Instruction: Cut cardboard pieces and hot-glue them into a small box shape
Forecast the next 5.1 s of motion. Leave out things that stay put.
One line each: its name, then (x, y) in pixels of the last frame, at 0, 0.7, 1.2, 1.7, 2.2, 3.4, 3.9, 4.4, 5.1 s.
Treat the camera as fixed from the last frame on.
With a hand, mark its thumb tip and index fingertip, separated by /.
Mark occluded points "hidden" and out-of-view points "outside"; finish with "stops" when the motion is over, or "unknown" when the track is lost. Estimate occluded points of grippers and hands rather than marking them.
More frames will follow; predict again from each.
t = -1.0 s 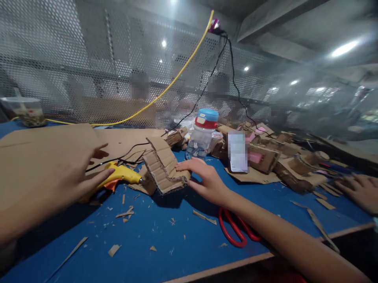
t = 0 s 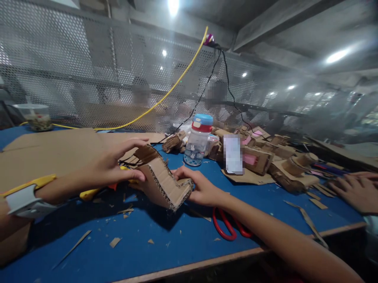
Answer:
small folded cardboard box: (162, 181) (165, 188) (167, 194) (167, 196) (160, 195) (161, 201) (161, 204) (159, 200) (156, 204)
left hand: (144, 175)/(149, 148) (146, 176)/(152, 167) (144, 184)/(152, 181) (143, 189)/(155, 195) (136, 188)/(157, 196) (143, 200)/(147, 214) (147, 202)/(143, 209) (147, 201)/(143, 213) (129, 222)/(145, 216)
right hand: (177, 194)/(175, 186) (178, 194)/(181, 191) (177, 197)/(180, 196) (182, 186)/(177, 190) (181, 183)/(176, 187) (175, 188)/(171, 194) (174, 188)/(171, 193) (176, 187)/(172, 191) (176, 186)/(173, 190)

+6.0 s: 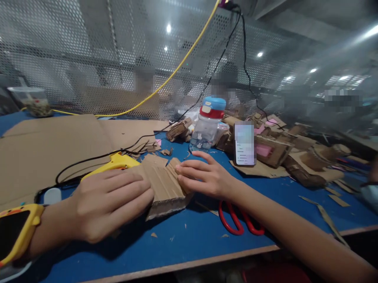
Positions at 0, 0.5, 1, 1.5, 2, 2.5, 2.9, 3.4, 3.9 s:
small folded cardboard box: (164, 187) (166, 179) (171, 175) (169, 178) (169, 184) (170, 189) (164, 180) (157, 177) (83, 103)
right hand: (184, 177)/(180, 181) (187, 172)/(180, 176) (185, 184)/(184, 184) (183, 186)/(184, 189) (182, 187)/(182, 193) (183, 186)/(181, 193) (195, 206)/(184, 127) (189, 240)/(165, 142) (174, 142)/(175, 134)

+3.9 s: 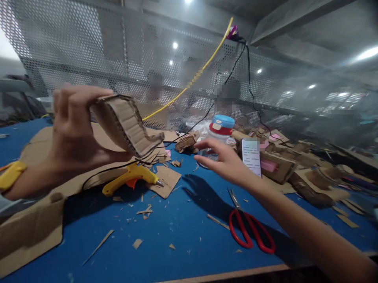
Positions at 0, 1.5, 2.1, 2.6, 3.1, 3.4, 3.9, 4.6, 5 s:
yellow hot glue gun: (134, 173) (134, 173) (134, 173) (138, 175) (137, 156) (136, 156) (141, 155) (150, 133) (155, 138)
small folded cardboard box: (125, 126) (183, 198) (171, 228) (177, 209) (181, 193) (180, 186) (177, 195) (160, 220) (160, 220)
left hand: (136, 146)/(114, 95) (164, 207)/(181, 194) unknown
right hand: (192, 158)/(191, 149) (177, 247)/(184, 189) (183, 270)/(188, 274) (169, 248)/(174, 259) (173, 211)/(190, 222) (174, 206)/(193, 208) (180, 198)/(193, 199) (137, 152)/(136, 156) (156, 154)/(153, 162)

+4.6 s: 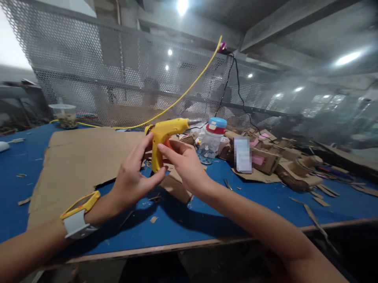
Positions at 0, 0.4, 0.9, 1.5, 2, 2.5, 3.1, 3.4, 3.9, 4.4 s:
yellow hot glue gun: (165, 131) (169, 135) (170, 132) (135, 122) (156, 157) (159, 166) (160, 168) (157, 168) stops
small folded cardboard box: (176, 186) (176, 186) (176, 186) (180, 174) (189, 171) (186, 173) (185, 174) (186, 173) stops
left hand: (164, 167)/(153, 134) (162, 161)/(152, 129) (167, 145)/(162, 149) (149, 135)/(143, 129) (154, 168)/(152, 165) (150, 177)/(143, 179) (151, 179)/(145, 180) (150, 180)/(145, 180) stops
right hand: (156, 145)/(154, 149) (169, 147)/(166, 153) (167, 143)/(166, 148) (171, 199)/(178, 192) (189, 161)/(197, 169) (187, 166)/(193, 174) (187, 167)/(192, 176) (187, 166)/(195, 174) (188, 163)/(196, 171) (189, 161)/(195, 170)

